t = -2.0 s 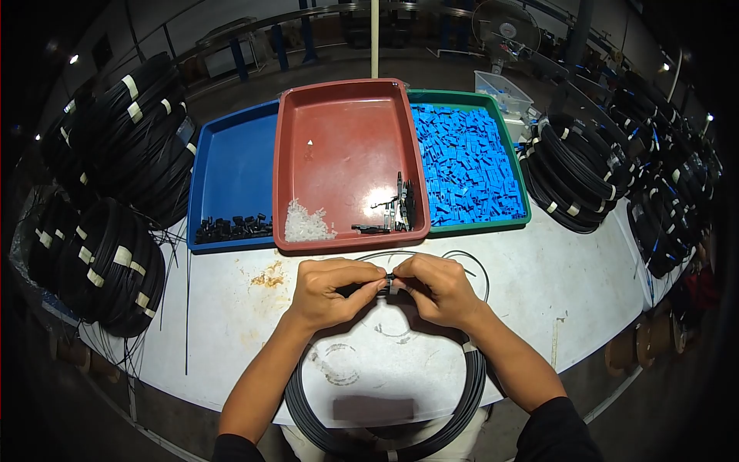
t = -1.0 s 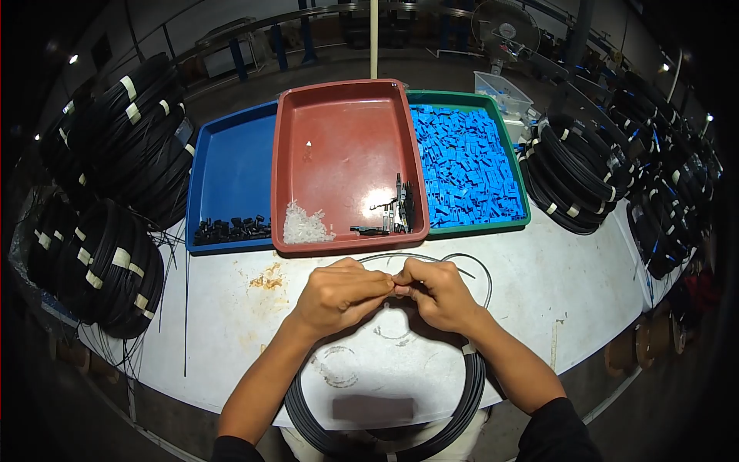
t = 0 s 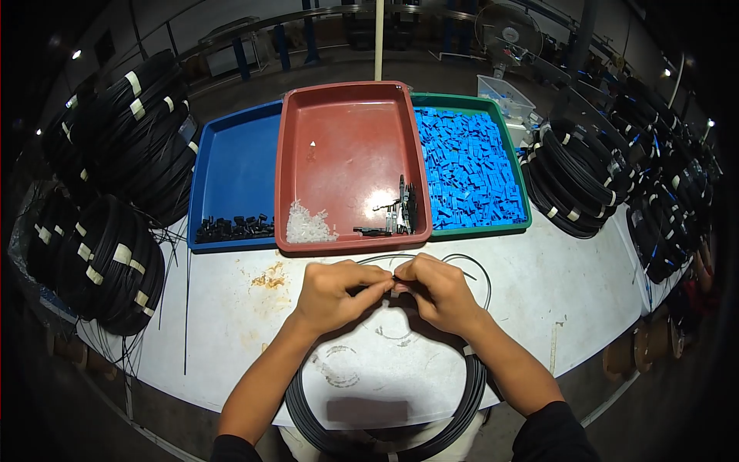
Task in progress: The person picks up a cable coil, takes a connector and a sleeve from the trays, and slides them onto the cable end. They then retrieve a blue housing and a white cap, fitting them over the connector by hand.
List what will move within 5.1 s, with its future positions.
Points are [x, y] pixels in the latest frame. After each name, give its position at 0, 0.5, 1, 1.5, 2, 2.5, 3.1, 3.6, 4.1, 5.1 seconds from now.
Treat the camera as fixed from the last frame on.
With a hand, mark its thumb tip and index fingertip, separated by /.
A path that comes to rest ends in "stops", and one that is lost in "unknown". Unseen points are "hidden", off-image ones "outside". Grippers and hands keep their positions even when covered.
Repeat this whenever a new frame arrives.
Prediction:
black connector: hidden [392, 277] [394, 280] [395, 283] [387, 276] [376, 275] [379, 282] stops
left hand: [387, 291]/[392, 283] [385, 284]/[388, 275] [389, 287]/[390, 279] [389, 292]/[390, 282] [380, 284]/[380, 266] [376, 279]/[361, 256] [381, 289]/[370, 280] [311, 217]/[311, 211] [318, 214]/[316, 206] [333, 218]/[329, 213]
right hand: [399, 288]/[406, 280] [405, 292]/[404, 282] [405, 293]/[406, 284] [409, 293]/[407, 287] [405, 281]/[404, 270] [414, 290]/[388, 273] [408, 291]/[384, 276] [406, 289]/[388, 279] [416, 286]/[390, 276] [410, 285]/[390, 275]

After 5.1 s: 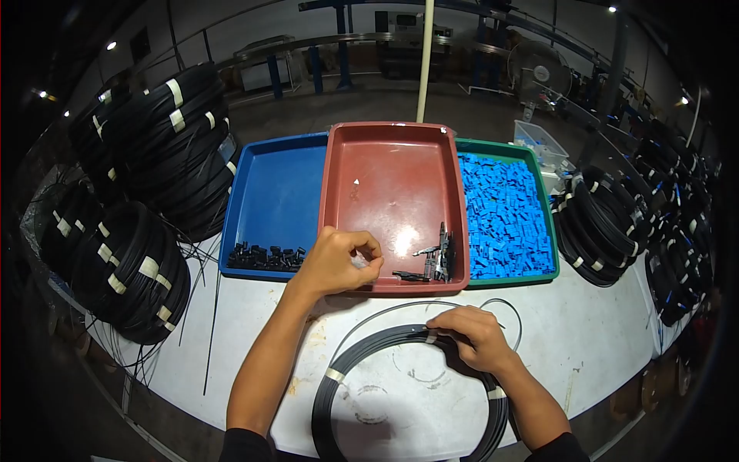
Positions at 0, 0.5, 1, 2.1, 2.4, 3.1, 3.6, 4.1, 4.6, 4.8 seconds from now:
small translucent white cap: [376, 261] [416, 313] [412, 321] [410, 327] [410, 327] [411, 334] stops
left hand: [379, 264]/[375, 258] [412, 319]/[412, 309] [408, 320]/[408, 308] [406, 325]/[409, 316] [404, 324]/[411, 316] [401, 327]/[414, 326] [400, 330]/[413, 331] [396, 325]/[412, 326] stops

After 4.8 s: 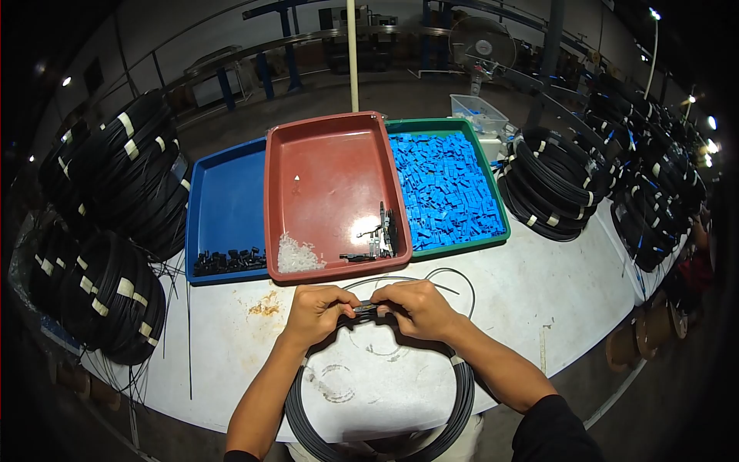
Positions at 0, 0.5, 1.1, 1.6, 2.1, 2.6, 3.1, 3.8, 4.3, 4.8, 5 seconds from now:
black cable coil: [379, 387] [385, 391] [397, 373] [407, 339] [408, 333] [410, 333] [408, 337] [409, 339] [410, 338] [406, 353] [396, 371]
black connector: [366, 307] [364, 305] [438, 227] [434, 231] [429, 238] [430, 239] [429, 240] [429, 239] [426, 241] [421, 242] [420, 240]
small translucent white cap: [357, 308] [354, 306] [432, 223] [426, 228] [422, 235] [422, 237] [421, 238] [421, 238] [416, 239] stops
blue connector housing: hidden hidden hidden hidden hidden hidden hidden hidden hidden [455, 164] [432, 164]
left hand: [341, 304]/[355, 303] [341, 303]/[353, 301] [387, 243]/[392, 221] [432, 188]/[440, 178] [435, 177]/[435, 172] [431, 170]/[447, 164] [423, 172]/[431, 167] [442, 173]/[445, 167] [455, 172]/[457, 168] [455, 172]/[453, 164] [438, 172]/[428, 169]
right hand: [380, 310]/[376, 300] [379, 310]/[376, 300] [445, 236]/[448, 231] [440, 240]/[444, 232] [437, 244]/[439, 236] [439, 246]/[440, 238] [437, 247]/[438, 239] [435, 248]/[438, 237] [435, 248]/[436, 240] stops

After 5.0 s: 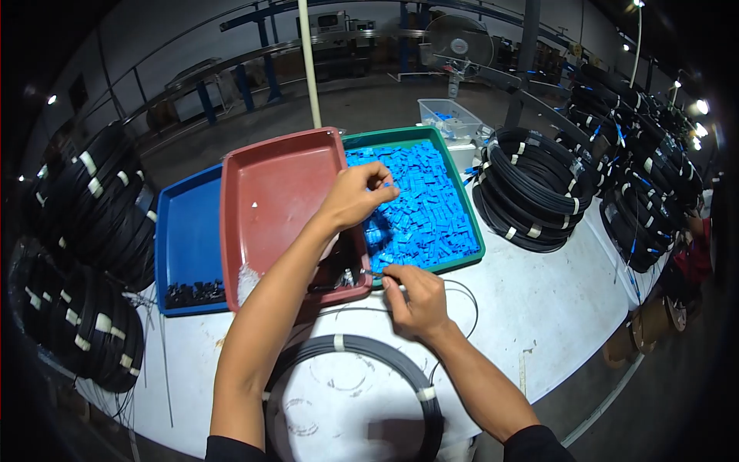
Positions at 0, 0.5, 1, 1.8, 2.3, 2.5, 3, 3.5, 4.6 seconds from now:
black cable coil: [352, 410] [340, 425] [336, 422] stops
black connector: [374, 273] [313, 309] [321, 324] [317, 339] [319, 341] [318, 341] [317, 337] [321, 321] [321, 340]
small translucent white cap: [364, 271] [302, 310] hidden hidden hidden hidden hidden [304, 324] hidden
blue connector housing: [388, 185] hidden hidden hidden hidden hidden hidden [287, 325] [305, 343]
left hand: [394, 194]/[384, 190] [298, 320]/[300, 307] [311, 335]/[311, 324] [309, 340]/[310, 329] [311, 340]/[310, 330] [310, 341]/[309, 331] [307, 338]/[307, 328] [293, 329]/[276, 294] [316, 347]/[306, 312]
right hand: [387, 281]/[388, 274] [353, 318]/[338, 308] [340, 339]/[324, 325] [331, 352]/[319, 337] [330, 351]/[321, 337] [329, 352]/[321, 339] [328, 352]/[321, 337] [341, 327]/[341, 317] [330, 345]/[331, 335]

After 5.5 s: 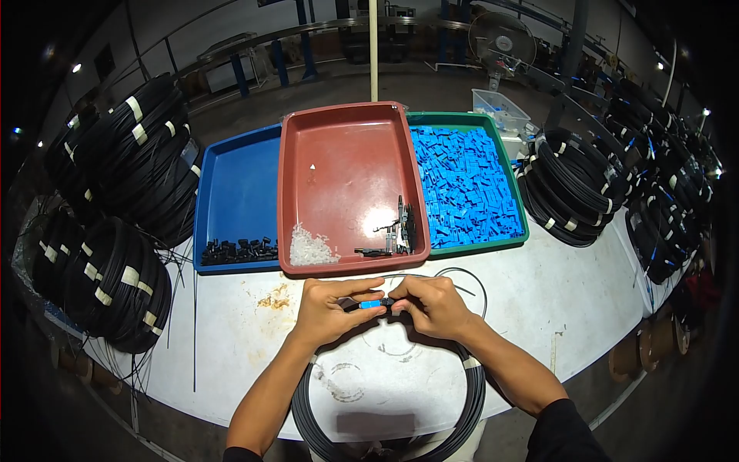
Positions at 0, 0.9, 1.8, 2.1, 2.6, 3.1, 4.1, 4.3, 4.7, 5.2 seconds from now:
left hand: [381, 309]/[380, 276] [384, 306]/[381, 281] [384, 304]/[384, 296] [384, 304]/[384, 296] [384, 309]/[389, 300] [385, 315]/[389, 304] stops

